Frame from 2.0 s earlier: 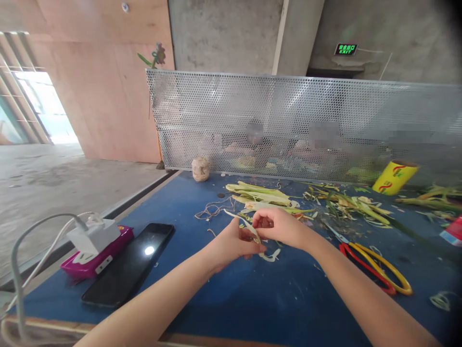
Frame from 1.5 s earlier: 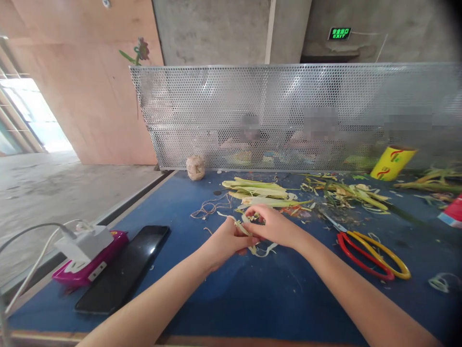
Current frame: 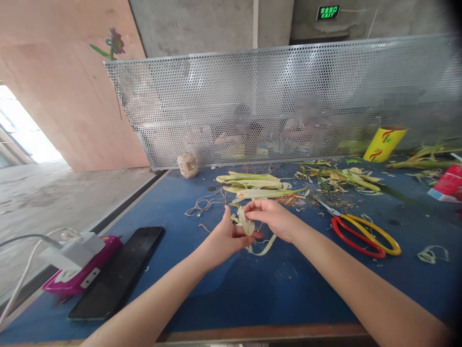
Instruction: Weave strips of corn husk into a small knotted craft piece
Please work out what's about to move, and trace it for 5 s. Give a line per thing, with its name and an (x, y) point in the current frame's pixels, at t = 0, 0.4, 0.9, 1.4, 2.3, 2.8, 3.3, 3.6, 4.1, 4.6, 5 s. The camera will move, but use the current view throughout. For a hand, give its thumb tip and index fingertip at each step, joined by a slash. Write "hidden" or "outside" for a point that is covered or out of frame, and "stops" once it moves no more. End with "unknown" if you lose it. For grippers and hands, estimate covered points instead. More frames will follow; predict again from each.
left hand: (259, 240)/(226, 207) (263, 245)/(231, 208) (262, 245)/(242, 211) (260, 242)/(230, 207) (249, 236)/(235, 199) (254, 241)/(241, 204) (254, 235)/(238, 200) (249, 226)/(228, 193) (251, 229)/(225, 191) (251, 230)/(223, 187) (253, 242)/(225, 188)
right hand: (245, 215)/(244, 214) (248, 204)/(242, 196) (238, 222)/(239, 221) (258, 201)/(250, 198) (261, 219)/(256, 218) (262, 227)/(253, 230) (257, 203)/(252, 198) (247, 237)/(240, 211) (249, 241)/(236, 210) (248, 229)/(239, 220) (248, 224)/(241, 213)

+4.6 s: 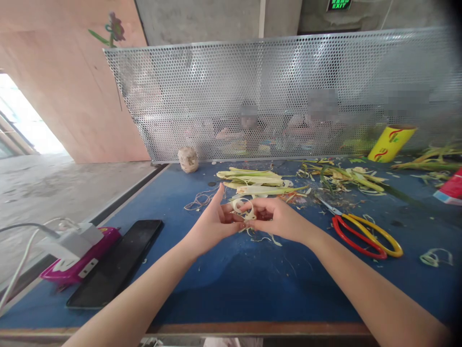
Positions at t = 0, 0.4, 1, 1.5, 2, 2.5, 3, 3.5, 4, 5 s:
knotted corn husk strip piece: (245, 215) (245, 217) (249, 210) (245, 207) (243, 209) (240, 207) (242, 209) (245, 211) (249, 213) (252, 206)
left hand: (250, 226)/(222, 182) (252, 238)/(225, 183) (252, 259)/(233, 191) (250, 218)/(208, 174) (251, 224)/(215, 174) (246, 212)/(209, 170) (245, 205)/(216, 180) (251, 215)/(222, 180) (254, 213)/(232, 187) (251, 210)/(229, 185)
right hand: (247, 225)/(238, 216) (247, 220)/(240, 209) (252, 204)/(247, 201) (253, 202)/(244, 199) (249, 209)/(242, 199) (250, 214)/(248, 201) (247, 217)/(246, 219) (251, 200)/(251, 211) (248, 204)/(249, 207) (260, 190)/(259, 198)

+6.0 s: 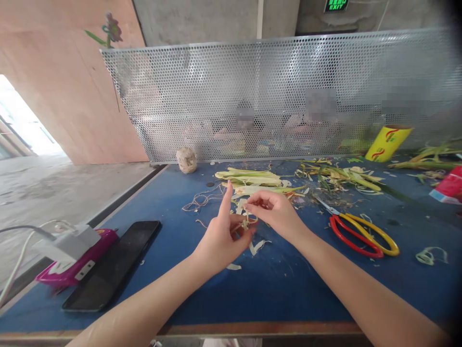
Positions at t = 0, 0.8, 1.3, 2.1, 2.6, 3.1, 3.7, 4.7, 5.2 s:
knotted corn husk strip piece: (247, 220) (241, 211) (242, 208) (241, 209) (242, 211) (240, 213) (239, 212) (242, 210) (244, 212)
left hand: (254, 228)/(228, 185) (240, 206)/(212, 181) (245, 214)/(222, 177) (250, 223)/(228, 174) (251, 229)/(227, 176) (240, 203)/(214, 180) (234, 201)/(205, 170) (249, 219)/(220, 180) (247, 209)/(226, 183)
right hand: (244, 206)/(246, 208) (251, 214)/(249, 208) (241, 216)/(239, 202) (241, 219)/(242, 220) (245, 209)/(242, 212) (244, 216)/(236, 213) (241, 210)/(243, 221) (246, 207)/(243, 210) (245, 206)/(243, 207)

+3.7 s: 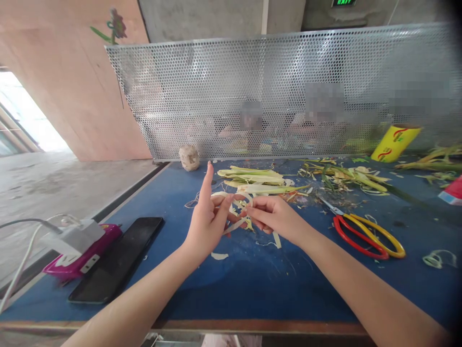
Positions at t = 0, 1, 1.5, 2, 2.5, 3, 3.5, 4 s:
left hand: (238, 199)/(208, 167) (252, 217)/(223, 177) (250, 208)/(229, 181) (246, 206)/(233, 179) (248, 212)/(229, 175) (249, 214)/(226, 176) (251, 217)/(221, 173) (251, 221)/(225, 172)
right hand: (244, 208)/(246, 220) (249, 205)/(246, 208) (248, 204)/(246, 205) (251, 199)/(248, 204) (248, 214)/(247, 206) (255, 212)/(263, 213) (248, 211)/(243, 209) (247, 216)/(240, 217)

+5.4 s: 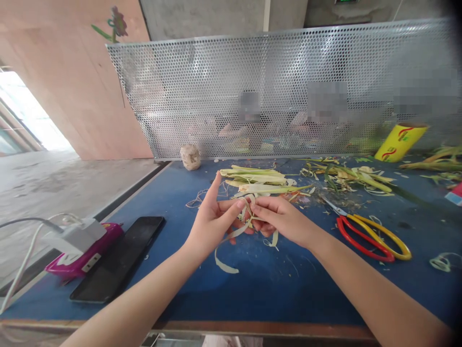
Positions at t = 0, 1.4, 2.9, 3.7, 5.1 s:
left hand: (247, 203)/(217, 174) (256, 221)/(224, 176) (249, 215)/(230, 183) (246, 213)/(227, 184) (262, 232)/(241, 191)
right hand: (249, 207)/(250, 222) (247, 209)/(250, 220) (255, 206)/(251, 213) (255, 223)/(247, 205) (252, 211)/(249, 206)

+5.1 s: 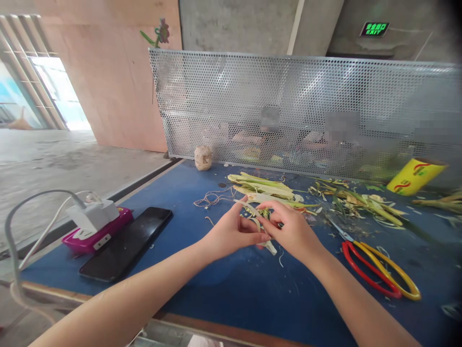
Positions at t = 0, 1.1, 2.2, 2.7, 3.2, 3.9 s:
knotted corn husk strip piece: (261, 226) (262, 226) (264, 221) (267, 228) (264, 233) (268, 239)
left hand: (270, 240)/(251, 197) (269, 246)/(244, 199) (271, 239)/(248, 213) (269, 244)/(258, 220) (269, 247)/(263, 238) (271, 257)/(263, 226)
right hand: (260, 219)/(257, 213) (269, 214)/(261, 201) (271, 205)/(274, 218) (273, 207)/(268, 225) (262, 221)/(257, 229) (297, 227)/(292, 227)

